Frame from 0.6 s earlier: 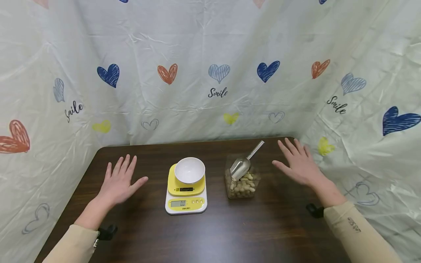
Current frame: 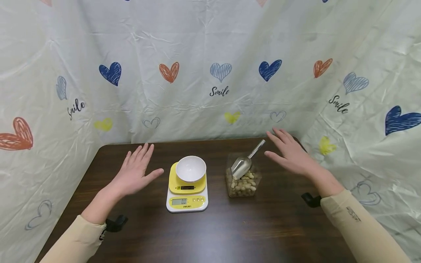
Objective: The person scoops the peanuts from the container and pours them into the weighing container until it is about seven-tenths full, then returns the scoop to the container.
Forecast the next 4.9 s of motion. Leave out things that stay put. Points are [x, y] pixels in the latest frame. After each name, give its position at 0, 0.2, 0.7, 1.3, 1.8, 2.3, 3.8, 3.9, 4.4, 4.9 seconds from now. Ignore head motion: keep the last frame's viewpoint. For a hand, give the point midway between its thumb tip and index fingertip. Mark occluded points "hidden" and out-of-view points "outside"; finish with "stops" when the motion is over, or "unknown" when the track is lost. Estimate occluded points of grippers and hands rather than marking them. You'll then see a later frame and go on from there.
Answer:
left hand: [162, 158] [176, 161] [206, 168] [234, 168] [239, 166] [241, 166] stops
right hand: [272, 143] [266, 143] [257, 147] [256, 154] [256, 155] [257, 157] [257, 154] [257, 154] [257, 161] [256, 162]

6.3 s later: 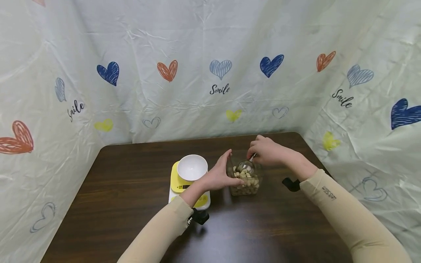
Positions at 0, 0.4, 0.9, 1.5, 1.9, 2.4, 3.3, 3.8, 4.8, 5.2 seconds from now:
metal scoop: [247, 167] [247, 166] [247, 164] [248, 164] [248, 164] [249, 161] [249, 161] [249, 159] [254, 156] [249, 149]
small scoopful of peanuts: hidden hidden hidden hidden hidden hidden hidden hidden [246, 162] [241, 154]
left hand: [243, 164] [243, 164] [243, 164] [244, 164] [243, 164] [243, 164] [243, 164] [243, 164] [239, 164] [212, 160]
right hand: [257, 161] [258, 159] [261, 158] [262, 158] [262, 158] [262, 157] [262, 155] [262, 153] [271, 151] [268, 146]

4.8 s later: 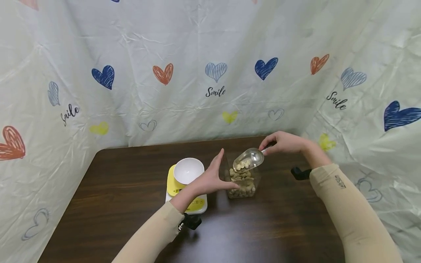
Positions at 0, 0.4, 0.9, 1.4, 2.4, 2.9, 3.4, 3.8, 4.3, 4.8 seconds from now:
metal scoop: [251, 158] [245, 151] [225, 149] [210, 157] [228, 149] [248, 150] [246, 158] [244, 161] [241, 166] [243, 170]
small scoopful of peanuts: [242, 164] [237, 156] [217, 153] [203, 163] [190, 175] stops
left hand: [236, 166] [208, 163] [188, 170] [190, 172] [191, 164] [218, 164] [236, 168] [238, 168] stops
right hand: [267, 153] [264, 148] [244, 146] [227, 151] [247, 143] [267, 144] [264, 152] [259, 154] [254, 158] [255, 165]

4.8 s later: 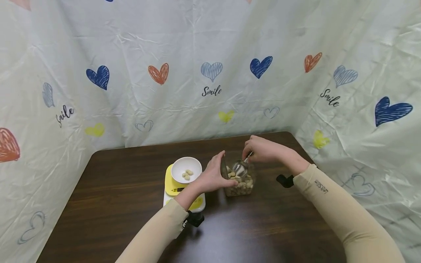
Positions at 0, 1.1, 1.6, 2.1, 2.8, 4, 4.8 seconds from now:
metal scoop: [240, 168] [241, 165] [242, 164] [241, 165] [242, 162] [244, 159] [249, 154]
larger scoopful of peanuts: hidden hidden hidden hidden [237, 171] [237, 168] [240, 161]
right hand: [251, 162] [254, 158] [255, 157] [254, 158] [255, 155] [258, 152] [264, 148]

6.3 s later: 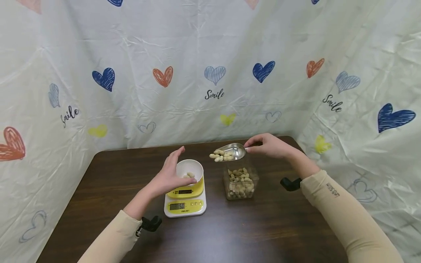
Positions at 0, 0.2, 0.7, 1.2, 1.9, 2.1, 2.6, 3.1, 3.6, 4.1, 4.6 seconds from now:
metal scoop: [232, 152] [226, 151] [213, 156] [205, 161] [207, 158] [209, 157] [226, 150] [244, 152] [247, 160] [244, 162] [242, 164]
larger scoopful of peanuts: [222, 156] [215, 155] [203, 160] [196, 166] [189, 177] stops
left hand: [196, 163] [188, 167] [186, 172] [188, 174] [188, 174] [189, 174] [187, 171] [208, 165] [231, 168] [236, 169] [238, 168]
right hand: [251, 149] [245, 148] [232, 152] [223, 155] [224, 152] [226, 151] [244, 145] [263, 146] [266, 155] [262, 157] [257, 158]

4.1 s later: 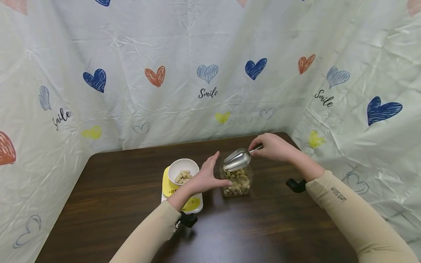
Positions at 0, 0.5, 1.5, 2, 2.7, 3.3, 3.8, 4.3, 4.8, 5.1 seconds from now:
metal scoop: [238, 159] [236, 161] [234, 165] [236, 166] [239, 169] [240, 167] [239, 167] [239, 164] stops
right hand: [256, 153] [251, 155] [245, 157] [246, 158] [248, 161] [250, 159] [252, 158] [251, 156] stops

